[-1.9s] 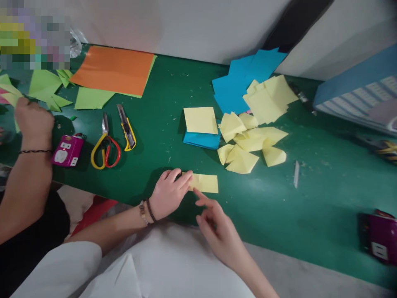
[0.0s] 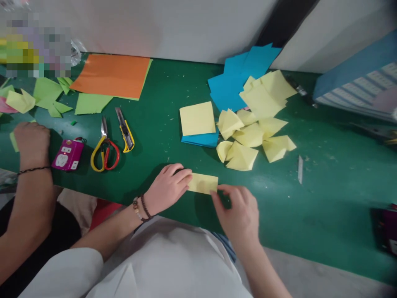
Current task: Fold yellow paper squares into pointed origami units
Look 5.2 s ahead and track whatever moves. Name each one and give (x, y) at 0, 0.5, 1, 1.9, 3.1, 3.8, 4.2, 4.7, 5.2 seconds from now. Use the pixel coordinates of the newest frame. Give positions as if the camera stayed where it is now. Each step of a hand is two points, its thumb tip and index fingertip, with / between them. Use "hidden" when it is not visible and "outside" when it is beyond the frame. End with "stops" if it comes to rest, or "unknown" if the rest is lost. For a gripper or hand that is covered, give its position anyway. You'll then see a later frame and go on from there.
pale yellow origami unit: (275, 148) (275, 148) (275, 148) (275, 148) (253, 148) (270, 126) (265, 127) (270, 130) (270, 130)
pale yellow origami unit: hidden hidden (198, 88) (201, 84) (228, 144) (234, 142) (232, 142) (229, 144) (229, 144)
left hand: (188, 184)/(192, 178) (185, 185)/(192, 178) (194, 159)/(196, 152) (205, 90)/(208, 77) (238, 150)/(246, 136) (234, 146)/(257, 129) (236, 144)/(256, 127) (237, 133)/(249, 116) (209, 144)/(221, 130)
right hand: (214, 189)/(218, 187) (213, 190)/(213, 186) (220, 184)/(219, 181) (273, 150)/(285, 141) (257, 152)/(258, 145) (280, 133)/(281, 128) (263, 131)/(265, 124) (296, 130)/(289, 120) (284, 115)/(278, 108)

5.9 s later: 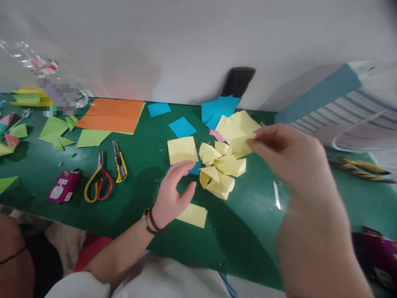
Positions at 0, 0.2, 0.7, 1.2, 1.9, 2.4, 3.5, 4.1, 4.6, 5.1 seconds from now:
pale yellow origami unit: (210, 174) (210, 174) (210, 174) (210, 174) (210, 174) (210, 176) (210, 178) (209, 177) (211, 182) (205, 177)
pale yellow origami unit: (241, 147) (213, 166) (197, 178) (198, 195) (223, 165) (215, 165) (209, 169) (209, 166) (212, 167) (206, 166)
left hand: (195, 181)/(198, 166) (211, 182)/(202, 156) (201, 179)/(199, 170) (192, 191)/(207, 183) (197, 181)/(197, 165) (198, 177)/(205, 166) (201, 177)/(203, 177) (199, 176)/(200, 175) (202, 181)/(203, 180) (198, 176)/(197, 174)
right hand: (247, 144)/(248, 141) (223, 163)/(226, 162) (207, 178)/(206, 175) (205, 196)/(203, 188) (224, 173)/(226, 167) (219, 169)/(219, 162) (218, 173)/(215, 166) (219, 167)/(216, 164) (225, 168)/(226, 164) (222, 174)/(215, 166)

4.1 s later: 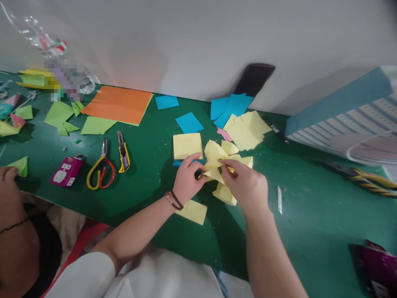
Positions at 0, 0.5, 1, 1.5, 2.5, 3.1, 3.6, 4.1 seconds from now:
pale yellow origami unit: (213, 175) (216, 180) (211, 175) (205, 175) (210, 178) (213, 182) (205, 197) (205, 197)
pale yellow origami unit: (215, 164) (218, 165) (213, 164) (209, 167) (214, 168) (220, 170) (210, 174) (225, 167)
left hand: (203, 174)/(204, 173) (206, 179)/(207, 177) (203, 173)/(202, 171) (202, 168)/(198, 163) (205, 164)/(213, 161) (209, 179)/(215, 166) (205, 162)/(212, 168) (205, 164)/(209, 162)
right hand: (225, 166)/(222, 163) (232, 168)/(232, 164) (229, 173)/(221, 165) (212, 181)/(217, 165) (220, 172)/(222, 163) (220, 172)/(223, 160) (213, 189)/(212, 170) (222, 172)/(231, 151)

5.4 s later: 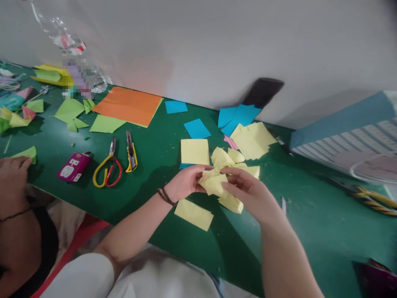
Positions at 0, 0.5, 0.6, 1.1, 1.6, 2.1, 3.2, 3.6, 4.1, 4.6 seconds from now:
yellow paper sheet: (194, 214) (194, 214) (194, 214) (194, 214) (194, 214) (194, 214) (194, 214) (194, 214) (196, 214) (193, 206)
pale yellow origami unit: (213, 185) (212, 182) (213, 183) (216, 185) (215, 186) (225, 187) (220, 185) stops
darker yellow origami unit: hidden hidden hidden hidden hidden (240, 195) (265, 172) (263, 176) (260, 181) (260, 181)
left hand: (208, 172)/(214, 168) (217, 181)/(214, 169) (217, 183)/(215, 167) (205, 180)/(210, 167) (213, 194)/(214, 179) (215, 188)/(224, 179) (187, 201)/(190, 190) (172, 205)/(176, 198) (181, 214)/(191, 200) (175, 212)/(180, 215)
right hand: (220, 181)/(219, 172) (216, 183)/(214, 168) (213, 189)/(212, 168) (216, 188)/(210, 174) (232, 193)/(231, 180) (240, 195)/(240, 186) (255, 176)/(259, 166) (257, 176)/(249, 161) (207, 220)/(213, 207) (202, 224)/(195, 223)

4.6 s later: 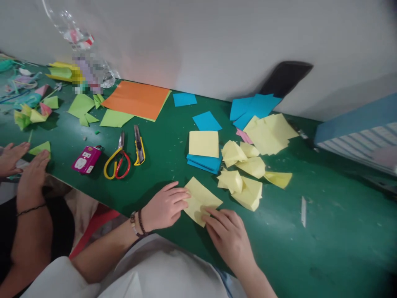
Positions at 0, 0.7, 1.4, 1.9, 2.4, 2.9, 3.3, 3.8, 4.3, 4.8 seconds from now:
yellow paper sheet: (201, 201) (200, 195) (200, 191) (200, 191) (202, 194) (201, 194) (201, 194) (202, 195) (203, 200) (203, 200)
left hand: (183, 206)/(188, 209) (190, 208)/(195, 210) (190, 208)/(199, 209) (190, 208)/(199, 209) (191, 207)/(197, 208) (190, 203)/(199, 202) (192, 210)/(198, 201) (193, 211)/(199, 209) (187, 206)/(192, 211) (190, 212)/(195, 211)
right hand: (210, 219)/(202, 217) (206, 207)/(204, 206) (206, 204)/(204, 204) (206, 204)/(204, 204) (207, 209)/(206, 211) (190, 213)/(190, 220) (195, 228)/(194, 227) (215, 223)/(214, 221) (229, 211)/(217, 202) (220, 219)/(210, 216)

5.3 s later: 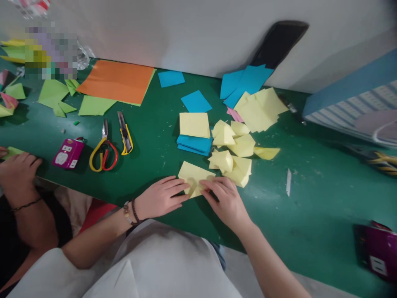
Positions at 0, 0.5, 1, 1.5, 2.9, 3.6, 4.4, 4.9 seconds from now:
left hand: (182, 204)/(188, 198) (183, 206)/(192, 197) (183, 205)/(191, 200) (184, 208)/(192, 198) (184, 208)/(191, 199) (184, 207)/(194, 189) (184, 211)/(187, 197) (182, 213)/(187, 197)
right hand: (205, 189)/(199, 183) (201, 186)/(197, 185) (199, 185)/(198, 185) (199, 185)/(197, 185) (213, 200)/(211, 194) (190, 197)/(194, 204) (214, 197)/(204, 196) (204, 193)/(199, 189)

